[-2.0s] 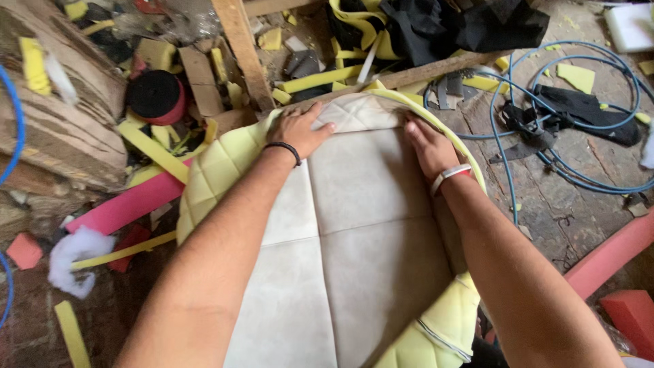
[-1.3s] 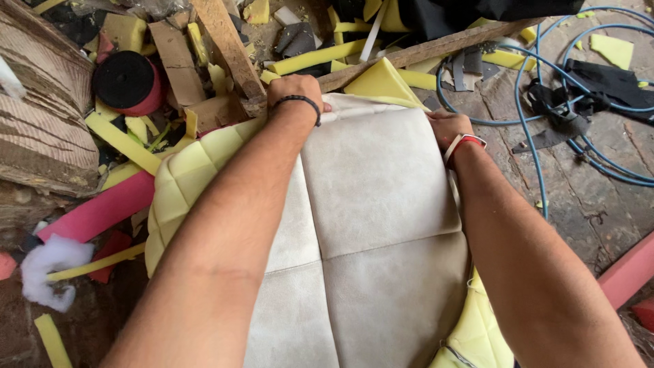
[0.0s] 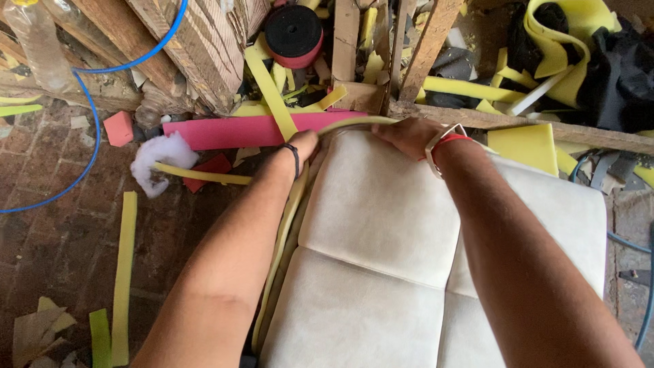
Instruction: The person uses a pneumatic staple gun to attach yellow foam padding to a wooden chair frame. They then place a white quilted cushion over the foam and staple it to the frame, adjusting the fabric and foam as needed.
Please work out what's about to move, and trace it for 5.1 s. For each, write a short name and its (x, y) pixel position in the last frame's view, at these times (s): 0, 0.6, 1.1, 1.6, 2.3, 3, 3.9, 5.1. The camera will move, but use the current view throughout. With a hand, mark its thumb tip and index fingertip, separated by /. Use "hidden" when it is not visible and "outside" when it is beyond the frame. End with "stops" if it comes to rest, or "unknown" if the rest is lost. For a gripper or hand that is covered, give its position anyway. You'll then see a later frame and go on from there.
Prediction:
wooden stool frame with white quilted cushion cover: (429, 276) (432, 283) (437, 269) (432, 275) (418, 262) (406, 260) (398, 261) (539, 320)
left hand: (325, 139)/(317, 146) (329, 161)/(317, 167) (292, 329)/(281, 318) (314, 360)/(315, 351) (309, 363)/(309, 353) (287, 343)/(296, 348) (286, 343)/(299, 351) (411, 325)/(381, 305)
right hand: (372, 132)/(384, 142) (379, 158)/(391, 134) outside outside outside outside (498, 366)/(481, 352) outside

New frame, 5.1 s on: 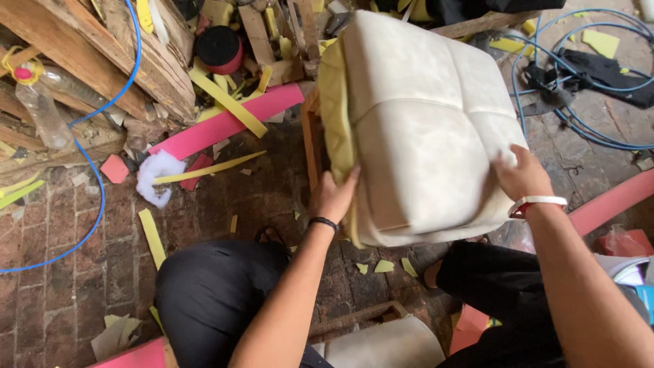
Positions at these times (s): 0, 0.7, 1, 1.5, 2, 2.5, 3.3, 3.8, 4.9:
wooden stool frame with white quilted cushion cover: (419, 128) (482, 122) (475, 129) (449, 129) (418, 171) (416, 138) (391, 133) (379, 131) (372, 131)
left hand: (354, 169)/(340, 177) (475, 199)/(483, 200) (429, 214)/(426, 216) (406, 234)/(403, 239) (379, 116)/(371, 88) (313, 101)/(300, 78) (302, 131)/(287, 124) (308, 174)/(287, 141) (356, 219)/(337, 191)
right hand: (494, 152)/(509, 138) (529, 179)/(557, 152) (524, 168)/(561, 149) (501, 189)/(535, 166) (529, 164)/(542, 139) (483, 129)/(495, 105) (338, 160)/(346, 101) (342, 163)/(343, 133) (429, 177)/(442, 162)

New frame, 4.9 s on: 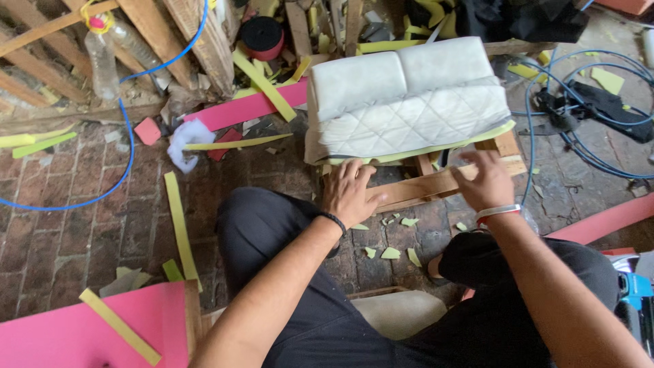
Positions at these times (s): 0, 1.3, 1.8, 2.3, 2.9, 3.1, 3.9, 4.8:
wooden stool frame with white quilted cushion cover: (409, 121) (410, 119) (359, 117) (354, 118) (362, 125) (357, 117) (326, 93) (286, 96)
left hand: (385, 196)/(370, 170) (295, 188)/(299, 183) (299, 154)/(256, 131) (363, 159)/(357, 131) (446, 126)/(445, 129) (437, 117)/(436, 121) (318, 104)/(326, 112) (227, 124)/(185, 98)
right hand: (453, 169)/(466, 158) (335, 158)/(354, 145) (440, 149)/(458, 129) (446, 133)/(452, 129) (444, 179)/(445, 167) (431, 173)/(452, 152) (383, 149)/(409, 128) (374, 118)/(387, 121)

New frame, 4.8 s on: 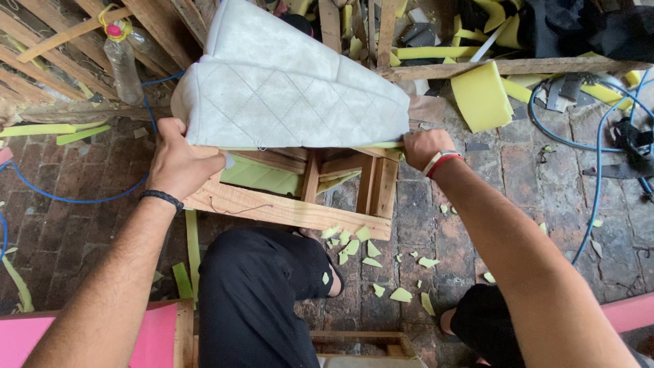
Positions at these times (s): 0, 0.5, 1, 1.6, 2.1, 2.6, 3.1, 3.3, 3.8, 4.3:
wooden stool frame with white quilted cushion cover: (296, 123) (314, 136) (319, 144) (326, 164) (298, 131) (231, 141) (235, 132) (234, 135) stops
left hand: (225, 156)/(181, 126) (243, 159)/(199, 108) (242, 153)/(215, 92) (244, 161)/(219, 96) (210, 133)/(179, 101) (204, 180)/(195, 158) (281, 201)/(290, 189) (278, 198)/(282, 191) (298, 198)/(297, 191) (290, 188)/(293, 188)
right hand: (401, 147)/(416, 152) (392, 233)/(409, 236) (396, 228)/(410, 216) (381, 268)/(387, 265) (353, 233)/(372, 221) (313, 219)/(321, 202) (318, 207)/(327, 197) (316, 205)/(326, 191) (332, 195)/(330, 189) (330, 189)/(323, 190)

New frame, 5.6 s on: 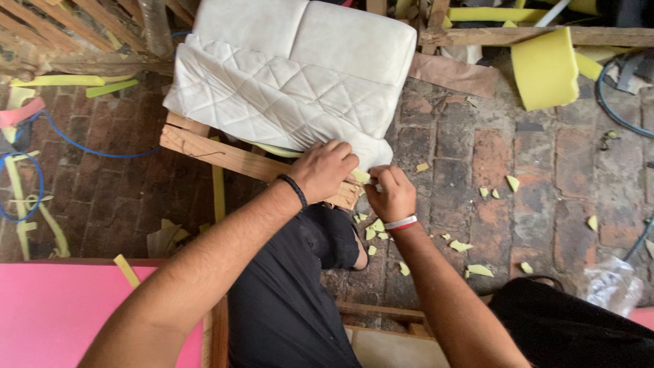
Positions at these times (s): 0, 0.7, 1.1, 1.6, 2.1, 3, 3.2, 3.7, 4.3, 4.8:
wooden stool frame with white quilted cushion cover: (288, 94) (284, 96) (288, 96) (292, 99) (291, 100) (290, 101) (291, 101) (288, 100) (374, 77) (417, 95)
left hand: (347, 174)/(345, 167) (338, 194)/(328, 167) (336, 193)/(334, 172) (358, 180)/(346, 170) (347, 173)/(334, 171) (356, 204)/(357, 200) (349, 204)/(349, 203) (210, 134)/(189, 119) (311, 123)/(312, 108) (394, 88)/(414, 78)
right hand: (371, 181)/(373, 173) (344, 197)/(356, 182) (340, 208)/(354, 190) (363, 189)/(371, 178) (362, 185)/(362, 181) (362, 212)/(382, 203) (361, 213)/(373, 213) (327, 189)/(332, 162) (412, 159)/(445, 110) (418, 136)/(453, 85)

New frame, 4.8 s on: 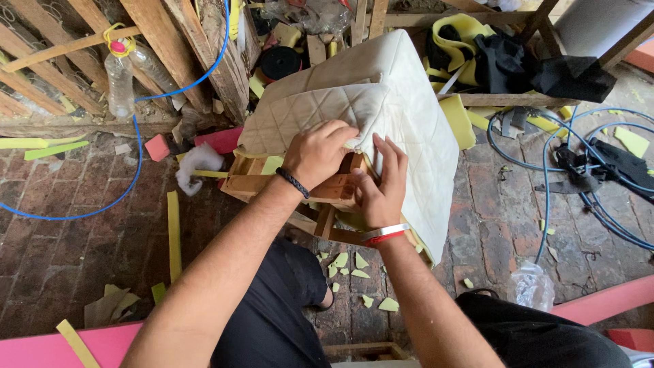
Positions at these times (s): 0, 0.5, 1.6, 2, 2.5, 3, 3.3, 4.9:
wooden stool frame with white quilted cushion cover: (353, 143) (349, 136) (323, 134) (323, 130) (329, 133) (340, 136) (344, 136) (375, 180)
left hand: (336, 139)/(349, 131) (324, 158)/(331, 155) (277, 168)/(272, 172) (298, 186)/(289, 170) (306, 199)/(305, 203) (335, 206)/(333, 208) (340, 206)/(338, 211) unknown
right hand: (357, 172)/(375, 135) (353, 165)/(353, 156) (305, 174)/(304, 168) (303, 211)/(303, 173) (318, 211)/(326, 202) (355, 214)/(359, 207) (360, 214)/(366, 212) outside

